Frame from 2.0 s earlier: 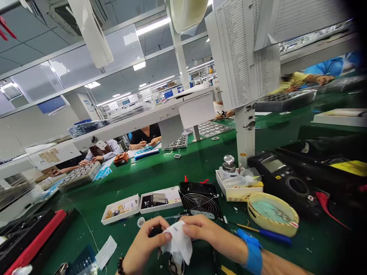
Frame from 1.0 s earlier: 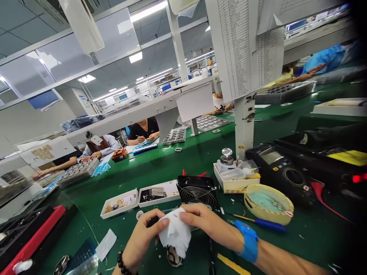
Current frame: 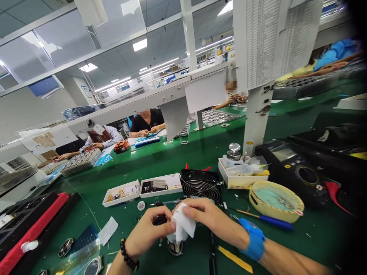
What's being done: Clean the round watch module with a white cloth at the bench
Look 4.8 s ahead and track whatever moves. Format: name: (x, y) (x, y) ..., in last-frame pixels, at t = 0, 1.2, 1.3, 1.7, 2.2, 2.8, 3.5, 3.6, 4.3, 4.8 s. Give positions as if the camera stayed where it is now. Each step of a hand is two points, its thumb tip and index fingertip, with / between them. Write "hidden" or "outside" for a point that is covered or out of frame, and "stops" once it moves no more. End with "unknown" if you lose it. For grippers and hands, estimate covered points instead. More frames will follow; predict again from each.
white cleaning cloth: (183, 223) (185, 230) (184, 231) (183, 225) (186, 222) (189, 224) (186, 219) (187, 217) (190, 213) (188, 212)
left hand: (180, 226)/(173, 228) (176, 216)/(172, 222) (175, 216)/(172, 221) (171, 211)/(171, 213) (175, 213)/(169, 220) (176, 216)/(167, 220) (180, 216)/(170, 218) (180, 215)/(170, 219) (179, 216)/(172, 220) (177, 213)/(172, 214)
right hand: (182, 208)/(177, 219) (180, 224)/(179, 230) (180, 223)/(178, 229) (181, 215)/(178, 217) (185, 213)/(177, 216) (187, 221)/(179, 218) (187, 220)/(179, 217) (187, 220)/(178, 217) (185, 222)/(181, 212) (182, 212)/(175, 209)

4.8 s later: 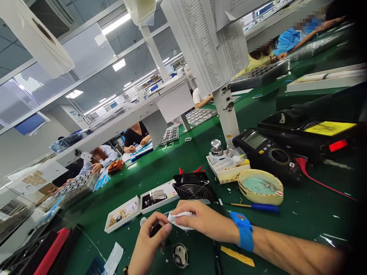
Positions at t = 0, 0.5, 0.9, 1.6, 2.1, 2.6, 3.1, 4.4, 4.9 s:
white cleaning cloth: (180, 220) (179, 219) (179, 217) (181, 212) (180, 213) (181, 215) (181, 215) (181, 208) (181, 208)
round black and yellow watch module: (156, 229) (157, 229) (164, 229) (159, 219) (160, 220) (162, 219) (162, 221) (163, 220) (156, 213)
left hand: (171, 223)/(169, 226) (171, 226)/(165, 220) (176, 238)/(169, 220) (162, 220)/(161, 210) (164, 221)/(162, 217) (165, 222)/(162, 221) (165, 222)/(162, 221) (169, 224)/(168, 210) (151, 208)/(166, 211)
right hand: (174, 221)/(169, 219) (173, 219)/(170, 220) (172, 217)/(170, 218) (174, 213)/(172, 213) (175, 214)/(170, 213) (175, 215)/(170, 215) (175, 216)/(171, 216) (174, 209)/(173, 209) (174, 208)/(170, 208)

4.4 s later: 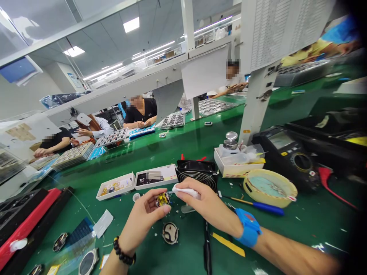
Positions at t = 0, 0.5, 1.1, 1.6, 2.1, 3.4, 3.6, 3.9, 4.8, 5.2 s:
white cleaning cloth: (185, 192) (185, 192) (182, 193) (179, 200) (171, 203) (171, 216) (174, 210) (176, 210) (180, 194) (185, 197)
round black and yellow watch module: (162, 200) (155, 192) (155, 193) (161, 197) (164, 200) hidden hidden (161, 196) (160, 198) (160, 201)
left hand: (169, 205)/(168, 191) (150, 186)/(166, 192) (150, 187)/(165, 194) (159, 192)/(171, 197) (160, 193)/(174, 198) unknown
right hand: (177, 192)/(174, 191) (177, 191)/(172, 190) (177, 193)/(170, 192) (179, 202)/(166, 197) (178, 208)/(163, 199) (176, 219)/(163, 217) (183, 216)/(167, 210) (184, 216)/(168, 209) (192, 199)/(177, 199) (179, 203)/(175, 195)

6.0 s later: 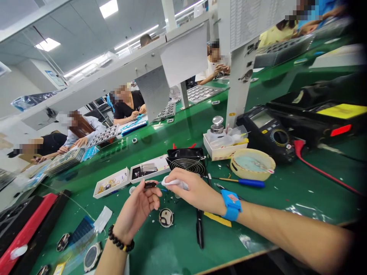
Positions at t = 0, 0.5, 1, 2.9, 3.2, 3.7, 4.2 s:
white cleaning cloth: (174, 183) (174, 185) (174, 186) (170, 182) (167, 182) (168, 192) (167, 197)
round black and yellow watch module: (150, 184) (149, 186) (148, 189) hidden (144, 182) (142, 186) (143, 190)
right hand: (169, 185)/(166, 185) (168, 187)/(164, 186) (168, 188)/(164, 187) (170, 193)/(161, 176) (170, 187)/(160, 178) (167, 187)/(157, 186) (166, 194)/(155, 186)

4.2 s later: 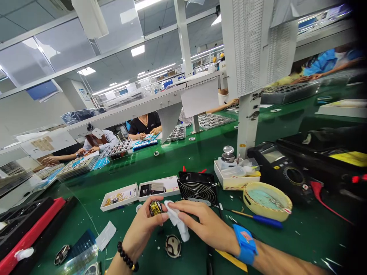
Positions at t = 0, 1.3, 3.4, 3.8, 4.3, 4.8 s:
white cleaning cloth: (178, 220) (174, 235) (196, 216) (188, 220) (183, 230) (192, 238)
left hand: (169, 214)/(163, 199) (172, 223)/(168, 206) unknown
right hand: (178, 216)/(167, 207) (175, 225)/(173, 224) (182, 212)/(185, 211) (178, 209)/(178, 213) (180, 224)/(184, 227) (182, 242)/(187, 239)

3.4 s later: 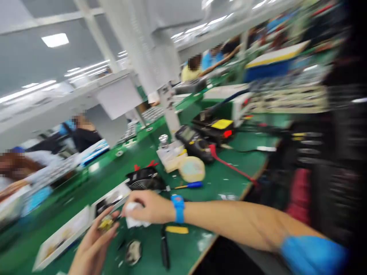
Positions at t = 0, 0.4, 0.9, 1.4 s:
white cleaning cloth: (136, 215) (131, 224) (129, 236) (141, 236)
round black and yellow watch module: hidden (101, 230) (93, 228) (96, 226)
right hand: (120, 221)/(125, 216) (117, 220)/(122, 222) (124, 232)/(131, 232) (132, 247)/(137, 240)

